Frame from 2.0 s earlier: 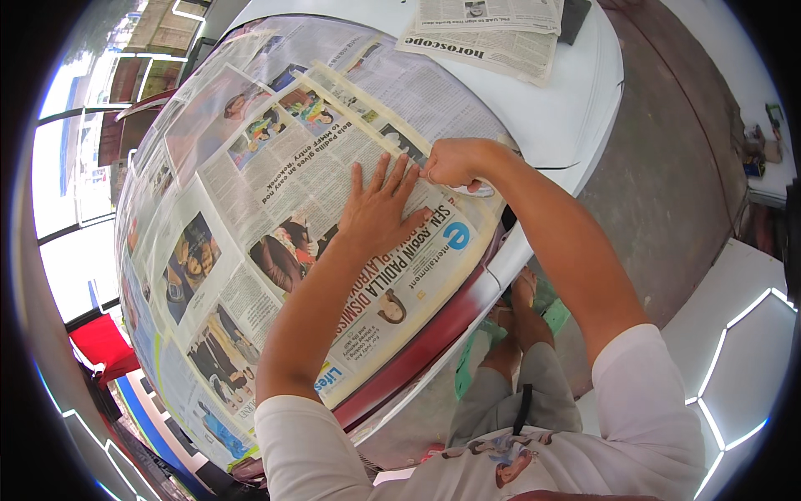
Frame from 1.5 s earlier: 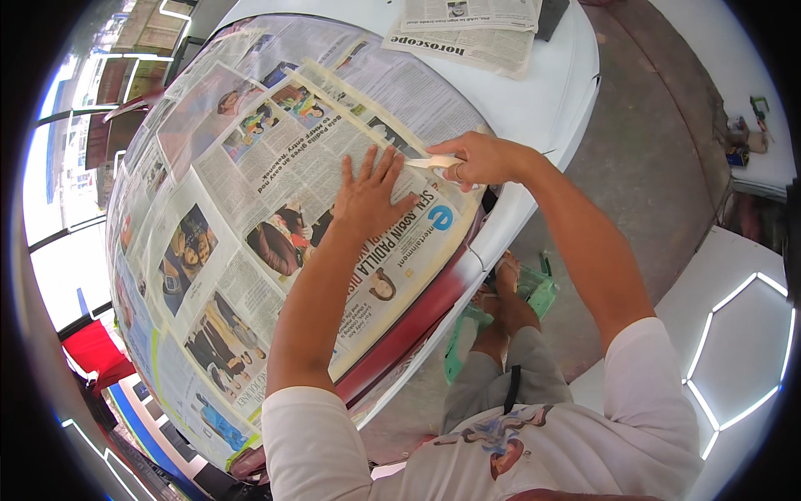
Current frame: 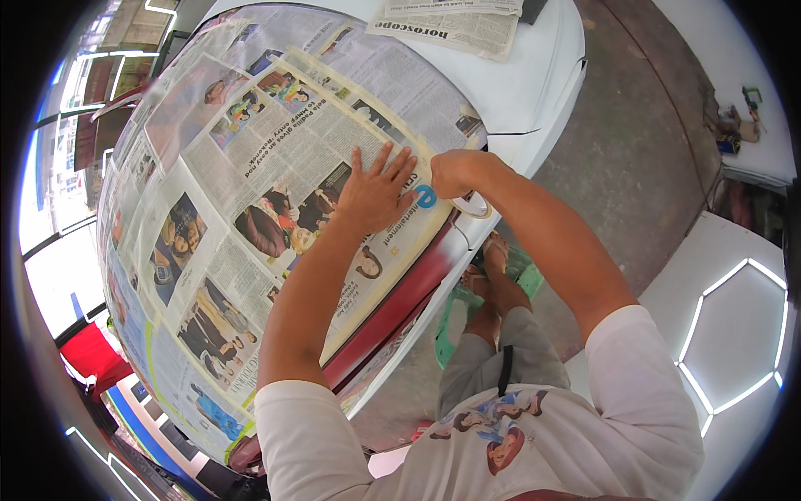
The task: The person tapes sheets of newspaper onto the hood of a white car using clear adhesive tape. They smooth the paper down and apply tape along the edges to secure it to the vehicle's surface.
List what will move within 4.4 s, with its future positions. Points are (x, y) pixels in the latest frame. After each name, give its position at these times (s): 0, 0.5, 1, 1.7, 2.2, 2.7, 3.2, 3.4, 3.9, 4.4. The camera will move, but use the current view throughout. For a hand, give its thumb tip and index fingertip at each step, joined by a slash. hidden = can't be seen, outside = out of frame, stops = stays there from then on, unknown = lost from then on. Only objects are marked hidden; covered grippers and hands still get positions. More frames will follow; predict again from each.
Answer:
roll of masking tape: (472, 202) (473, 191) (496, 224) (504, 218) (498, 221) (496, 213) (504, 211) (496, 211) (602, 310) (574, 359)
left hand: (411, 193)/(409, 156) (427, 205)/(427, 166) (425, 206)/(429, 174) (443, 220)/(444, 185) (447, 222)/(451, 186) (448, 219)/(453, 187) (446, 220)/(444, 190) (444, 220)/(441, 188) (422, 205)/(429, 163) (460, 229)/(455, 193)
right hand: (445, 186)/(446, 185) (457, 189)/(447, 162) (466, 205)/(460, 201) (466, 199)/(472, 205) (465, 195)/(475, 193) (465, 191)/(475, 185) (451, 201)/(453, 199) (449, 205)/(449, 202) (603, 285)/(603, 285) (578, 337)/(579, 337)

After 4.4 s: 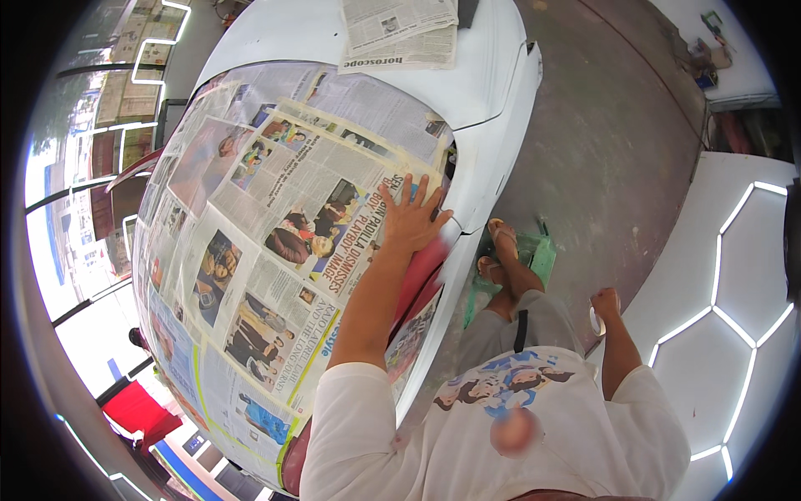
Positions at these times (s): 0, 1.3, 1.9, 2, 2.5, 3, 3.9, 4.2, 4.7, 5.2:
roll of masking tape: (597, 319) (604, 266) (621, 245) (620, 248) (617, 261) (613, 274) (622, 285) (629, 278) hidden hidden
left hand: (450, 215)/(440, 187) (462, 308)/(453, 282) (348, 274)/(322, 257) (342, 269)/(316, 252) (316, 245)/(289, 231) (309, 359)/(271, 368) (315, 360)/(285, 366) stops
right hand: (595, 297)/(597, 298) (608, 248)/(612, 237) (622, 236)/(627, 225) (626, 242)/(631, 232) (646, 263)/(651, 254) (612, 256)/(616, 244) (619, 269)/(624, 258) (628, 261)/(633, 250) (635, 276)/(640, 264) (629, 252)/(632, 240)

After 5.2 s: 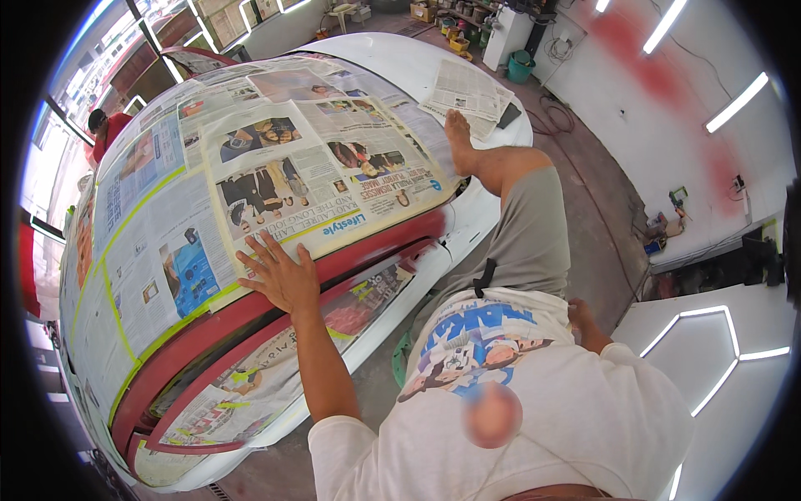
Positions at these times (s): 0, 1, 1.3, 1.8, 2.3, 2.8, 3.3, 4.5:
roll of masking tape: hidden hidden hidden hidden hidden (596, 321) (589, 286) (627, 161)
right hand: (563, 309)/(566, 304) (564, 305)/(568, 299) (568, 299)/(571, 291) (572, 279)/(576, 272) (587, 302)/(588, 294) (584, 300)/(586, 292) (583, 265)/(586, 258) (640, 146)/(643, 136)

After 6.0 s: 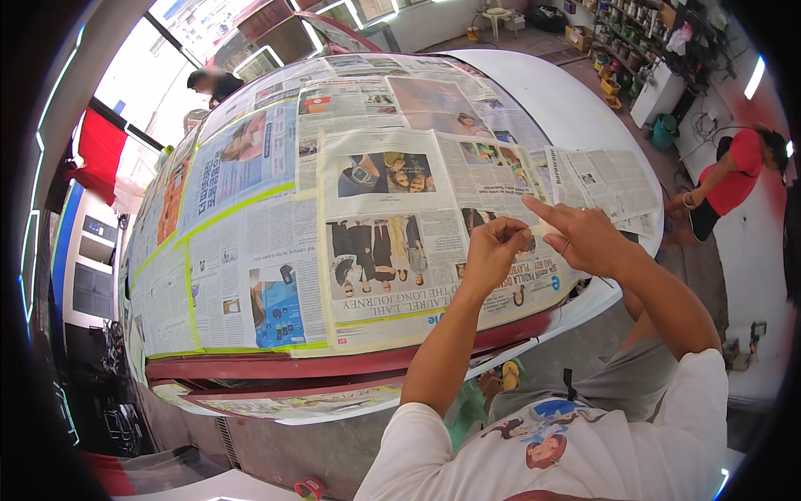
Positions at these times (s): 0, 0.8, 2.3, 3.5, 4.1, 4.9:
roll of masking tape: (546, 238) (490, 178) (422, 103) (422, 116) (453, 115) (465, 129)
left hand: (526, 232)/(524, 227) (359, 163)/(358, 168) (311, 137)/(304, 140) (360, 152)/(335, 137) (361, 154)/(342, 138) (358, 154)/(344, 138)
right hand: (549, 243)/(524, 196) (494, 179)/(466, 146) (439, 99)/(421, 90) (434, 111)/(415, 105) (461, 109)/(441, 107) (474, 133)/(453, 137)

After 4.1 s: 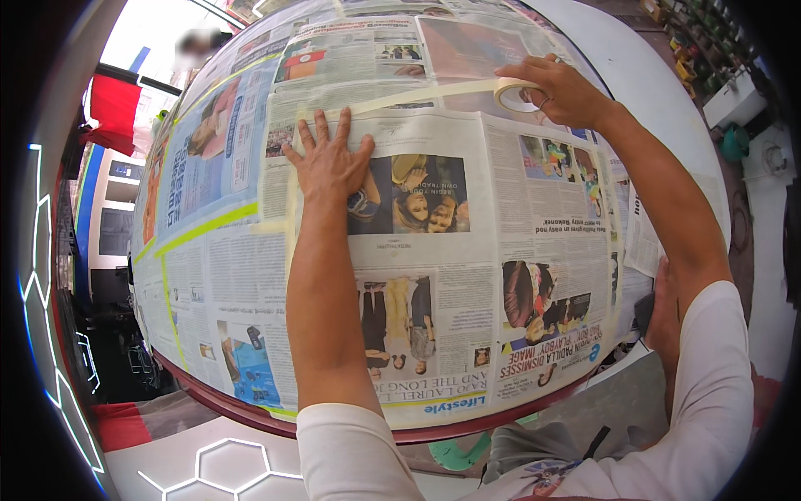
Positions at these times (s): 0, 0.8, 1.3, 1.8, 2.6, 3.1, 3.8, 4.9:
roll of masking tape: (519, 95) (532, 111) (521, 110) (545, 111) (580, 114) (568, 129) (562, 129) (622, 135)
left hand: (368, 139)/(344, 111) (365, 140)/(346, 111) (423, 138)/(391, 104) (495, 147)/(473, 111) (496, 149)/(476, 111) (495, 150)/(481, 116) (535, 156)/(521, 121) unknown
right hand: (533, 88)/(502, 79) (545, 120)/(513, 120) (526, 113)/(506, 122) (527, 116)/(505, 120) (597, 114)/(556, 114) (574, 132)/(553, 134) (564, 135)/(547, 134) (620, 135)/(600, 134)

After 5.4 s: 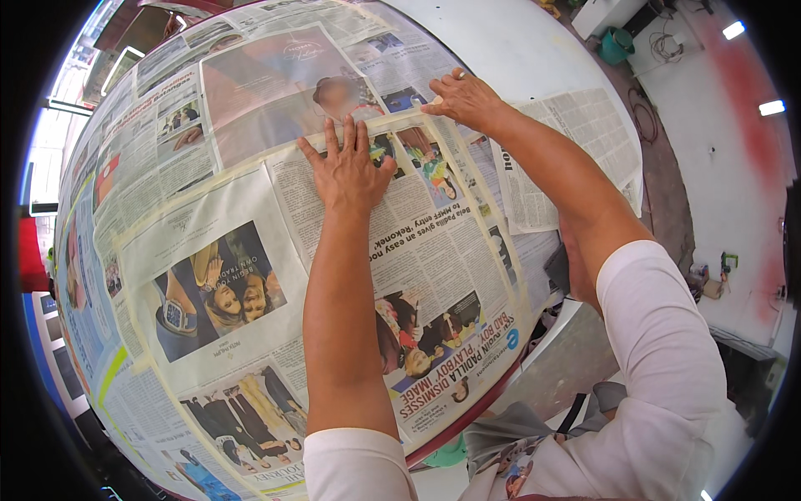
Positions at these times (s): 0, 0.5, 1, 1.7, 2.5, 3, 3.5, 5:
right hand: (438, 106)/(427, 111) (425, 115)/(438, 98) (438, 111)/(434, 110) (426, 113)/(433, 110) (555, 85)/(555, 85) (582, 246)/(582, 207) (574, 236)/(570, 208) (556, 253)/(566, 215)

